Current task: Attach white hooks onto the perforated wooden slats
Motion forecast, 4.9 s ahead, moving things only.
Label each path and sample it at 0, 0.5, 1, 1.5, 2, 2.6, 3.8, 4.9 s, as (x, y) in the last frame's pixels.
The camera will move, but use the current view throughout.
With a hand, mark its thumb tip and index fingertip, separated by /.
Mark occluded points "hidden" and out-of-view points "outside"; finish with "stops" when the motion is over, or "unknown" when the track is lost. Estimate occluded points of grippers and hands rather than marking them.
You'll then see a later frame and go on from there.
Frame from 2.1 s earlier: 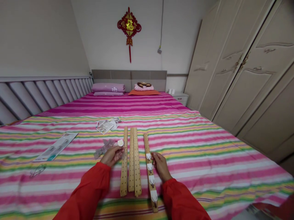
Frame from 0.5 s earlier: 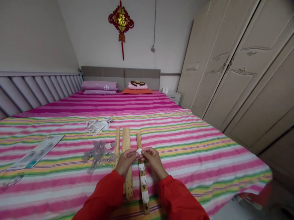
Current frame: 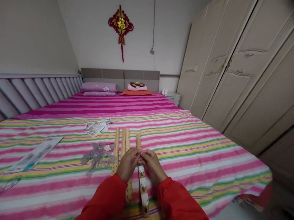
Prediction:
white adhesive hook: (107, 148) (107, 148) (107, 148) (107, 148) (107, 148) (107, 148) hidden (129, 153)
left hand: (139, 156)/(142, 154) (139, 151)/(139, 151) (141, 148)/(137, 148) (138, 150)/(137, 148) (137, 150)/(138, 149) (139, 151)/(140, 153) (110, 147)/(110, 147) (126, 157)/(131, 156)
right hand: (140, 152)/(141, 153) (142, 150)/(142, 148) (141, 147)/(141, 145) (140, 147)/(140, 147) (141, 147)/(140, 147) (140, 147)/(142, 147) (143, 143)/(143, 149) (133, 153)/(132, 156)

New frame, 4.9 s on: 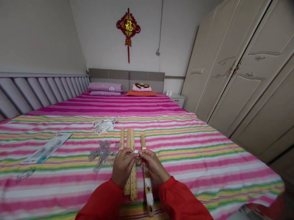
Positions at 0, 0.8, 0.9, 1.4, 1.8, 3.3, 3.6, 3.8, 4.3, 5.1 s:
white adhesive hook: (136, 152) (143, 157) (143, 156) (144, 142) stops
left hand: (132, 156)/(137, 155) (144, 156)/(143, 154) (144, 154)/(143, 152) (145, 142)/(143, 142) (142, 141)/(143, 142) (143, 146)/(144, 146) (144, 145)/(145, 143) (134, 142)/(135, 140) (118, 149)/(121, 146) (123, 143)/(127, 135)
right hand: (139, 152)/(138, 155) (142, 152)/(143, 153) (143, 150)/(144, 150) (145, 141)/(145, 140) (144, 141)/(145, 140) (143, 143)/(143, 143) (144, 142)/(144, 140) (147, 144)/(147, 142) (148, 146)/(148, 145) (144, 143)/(141, 145)

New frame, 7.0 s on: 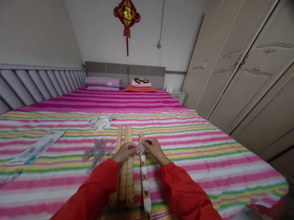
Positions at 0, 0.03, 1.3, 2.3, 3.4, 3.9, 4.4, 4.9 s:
clear adhesive hook: (141, 149) (141, 148) (141, 136) (141, 137) stops
left hand: (140, 149)/(139, 149) (140, 148)/(138, 148) (138, 138)/(138, 137) (141, 138)/(143, 138) (139, 139)/(142, 138) (136, 146)/(137, 144) (104, 193)/(108, 181) (106, 190)/(108, 177)
right hand: (142, 142)/(142, 142) (143, 141)/(143, 141) (143, 135)/(143, 136) (142, 138)/(137, 136) (141, 137)/(140, 136) (149, 142)/(149, 143) (162, 192)/(159, 191) outside/(146, 213)

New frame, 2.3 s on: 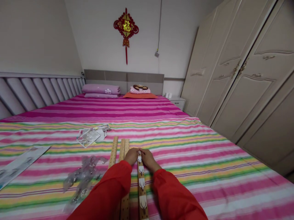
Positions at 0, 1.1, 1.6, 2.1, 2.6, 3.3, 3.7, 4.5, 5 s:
white adhesive hook: (140, 159) (140, 159) (140, 159) (140, 159) (141, 163) (149, 160) (175, 153) (186, 155) (186, 155)
white adhesive hook: (140, 160) (140, 160) (140, 160) (140, 160) (139, 162) (148, 155) (174, 147) (182, 148) (182, 148)
clear adhesive hook: (139, 152) (140, 152) (139, 154) (139, 154) (139, 157) (146, 148) (171, 142) (178, 142) (178, 142)
wooden slat with white hooks: (142, 182) (142, 182) (142, 182) (142, 182) (144, 194) (156, 190) (185, 177) (195, 177) (195, 177)
left hand: (139, 153)/(142, 153) (137, 154)/(141, 154) (132, 171)/(134, 165) outside outside/(95, 215) outside/(96, 214) outside/(96, 213) outside/(95, 217) outside/(95, 219)
right hand: (140, 153)/(135, 151) (140, 152)/(138, 150) (150, 160)/(149, 161) outside outside outside outside outside outside

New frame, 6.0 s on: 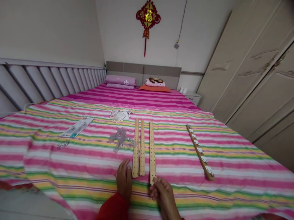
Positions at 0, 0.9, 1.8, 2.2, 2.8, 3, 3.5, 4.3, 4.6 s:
clear adhesive hook: hidden (119, 148) (124, 143) (129, 146) (128, 148) (128, 149) (126, 149) (125, 151) (126, 153)
left hand: (128, 167)/(129, 160) (118, 152)/(118, 152) (122, 148)/(120, 147) (132, 152)/(130, 152) (129, 154)/(127, 154) (126, 152)/(124, 152) (124, 151)/(123, 151) (123, 153)/(122, 152) (123, 155)/(122, 154)
right hand: (154, 178)/(154, 184) (157, 172)/(156, 177) (149, 168)/(148, 173) (147, 160)/(146, 163) (139, 144)/(137, 146) (135, 149)/(134, 145) (131, 149)/(131, 143) (128, 148)/(128, 149) (129, 148)/(130, 149)

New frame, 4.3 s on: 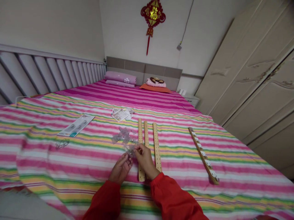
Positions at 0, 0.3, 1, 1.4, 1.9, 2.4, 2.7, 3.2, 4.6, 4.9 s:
clear adhesive hook: (130, 153) (131, 156) (131, 158) (129, 159) (130, 158) (126, 160) (133, 157) (154, 169) (164, 172) (167, 177)
left hand: (129, 155)/(127, 154) (129, 157)/(127, 156) (128, 160)/(126, 158) (130, 164)/(128, 159) (129, 163)/(127, 161) (128, 161)/(125, 158) (132, 160)/(130, 156) (152, 170)/(152, 167) (164, 172)/(160, 169) (167, 177)/(167, 173)
right hand: (134, 150)/(134, 151) (135, 150)/(136, 151) (138, 149)/(139, 151) (138, 152)/(136, 146) (137, 158)/(133, 160) (136, 148)/(132, 146) (141, 156)/(137, 157) (158, 170)/(154, 161) (169, 170)/(168, 171) (170, 173)/(167, 175)

